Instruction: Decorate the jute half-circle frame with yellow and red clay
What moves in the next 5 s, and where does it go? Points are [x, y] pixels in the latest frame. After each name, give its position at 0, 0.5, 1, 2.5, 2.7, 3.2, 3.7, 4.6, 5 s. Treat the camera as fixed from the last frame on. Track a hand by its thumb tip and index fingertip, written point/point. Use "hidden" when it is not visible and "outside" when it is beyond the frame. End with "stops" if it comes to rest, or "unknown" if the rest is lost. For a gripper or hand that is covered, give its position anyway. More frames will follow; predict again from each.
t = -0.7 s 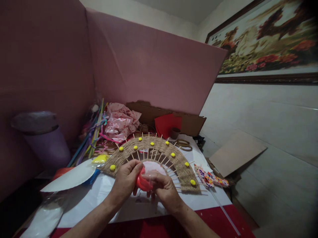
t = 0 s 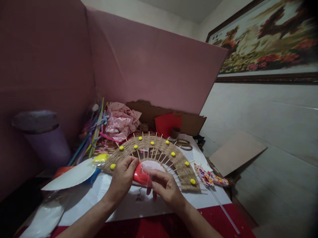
clear plastic bag of red clay: [142, 175] [148, 169] [145, 164] [145, 169] [146, 169] [145, 171] stops
left hand: [140, 159]/[139, 169] [144, 160]/[147, 161] [146, 164]/[146, 165] [144, 160]/[145, 169] [145, 161]/[144, 171] [147, 164]/[146, 172] [151, 170]/[148, 174] [149, 167]/[144, 172] [148, 165]/[145, 172]
right hand: [148, 184]/[142, 173] [153, 177]/[147, 166] [155, 172]/[154, 164] [154, 177]/[150, 169] [156, 175]/[149, 169] [150, 177]/[148, 171] [150, 179]/[149, 175] [154, 178]/[150, 174] [153, 177]/[149, 173]

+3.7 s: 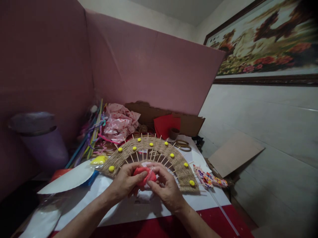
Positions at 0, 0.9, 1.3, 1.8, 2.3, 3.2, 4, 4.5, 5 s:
clear plastic bag of red clay: [143, 175] [143, 174] [142, 174] [144, 177] [144, 173] [145, 174] [144, 172] [143, 172] [140, 168]
small lump of red clay: hidden hidden hidden hidden hidden hidden hidden [164, 174] [175, 168]
left hand: [150, 171]/[147, 176] [148, 169]/[143, 174] [147, 167]/[144, 174] [152, 172]/[149, 178] [148, 167]/[147, 173] [148, 171]/[145, 179] [147, 167]/[145, 171] [146, 167]/[145, 169] [143, 162]/[141, 165]
right hand: [149, 181]/[148, 177] [153, 180]/[149, 176] [151, 179]/[148, 175] [153, 181]/[152, 176] [156, 172]/[156, 168] [154, 174]/[154, 173] [161, 169]/[162, 167] [155, 174]/[154, 174] [177, 157]/[174, 165]

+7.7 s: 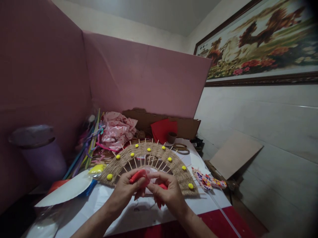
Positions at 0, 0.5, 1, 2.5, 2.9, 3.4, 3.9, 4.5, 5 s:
clear plastic bag of red clay: [140, 177] [140, 180] [139, 178] [135, 177] [141, 182] [142, 193] [142, 194] [146, 195] [147, 201]
small lump of red clay: [162, 188] [159, 193] [161, 187] hidden [166, 182] [163, 185] stops
left hand: [148, 177]/[149, 177] [148, 177]/[149, 175] [145, 173]/[145, 175] [141, 168]/[141, 171] [147, 176]/[147, 177] [148, 177]/[146, 175] [148, 180]/[146, 176] [146, 175]/[145, 180] [148, 179]/[145, 187]
right hand: [148, 183]/[146, 178] [143, 193]/[140, 179] [147, 182]/[145, 176] [154, 174]/[153, 182] [153, 175]/[154, 183] [150, 179]/[149, 182] [149, 180]/[149, 182] [149, 182]/[152, 184] [148, 186]/[153, 178]

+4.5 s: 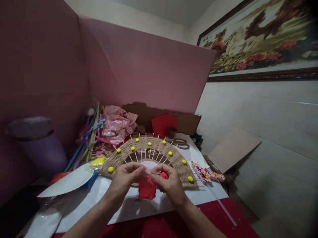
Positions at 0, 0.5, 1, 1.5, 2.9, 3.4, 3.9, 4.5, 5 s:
clear plastic bag of red clay: [147, 186] [148, 193] [147, 192] [147, 190] [147, 189] [143, 188] [140, 182] stops
left hand: [147, 167]/[146, 172] [149, 172]/[146, 180] [149, 174]/[146, 174] [150, 175]/[147, 179] [151, 174]/[150, 176] [150, 172]/[150, 174] [146, 179]/[149, 179] [149, 178]/[148, 177] [150, 176]/[148, 178]

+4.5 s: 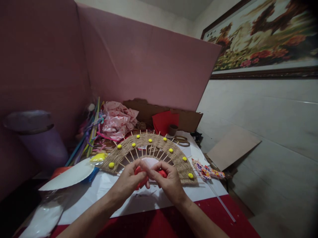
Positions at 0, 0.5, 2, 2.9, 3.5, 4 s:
clear plastic bag of red clay: [141, 177] [141, 177] [140, 183] [143, 188] [143, 182] [127, 154]
left hand: [150, 173]/[149, 173] [151, 172]/[149, 174] [147, 164]/[144, 169] [148, 171]/[148, 177] [149, 169]/[146, 174] [124, 147]/[122, 148]
right hand: [150, 170]/[152, 175] [151, 169]/[152, 175] [151, 171]/[153, 177] [151, 172]/[154, 178] [151, 168]/[154, 175] [160, 159]/[159, 168]

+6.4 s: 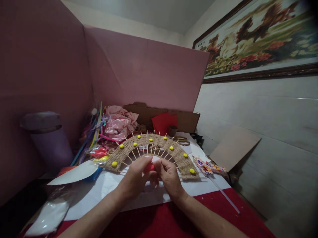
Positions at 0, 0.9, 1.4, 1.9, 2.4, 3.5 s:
small lump of red clay: [151, 167] [143, 164] [138, 159] [140, 158] [145, 161] [142, 164]
left hand: [154, 168]/[157, 163] [148, 158]/[147, 156] [148, 157]/[146, 156] [151, 160]/[145, 149] [150, 157]/[150, 157] [147, 155]/[149, 153]

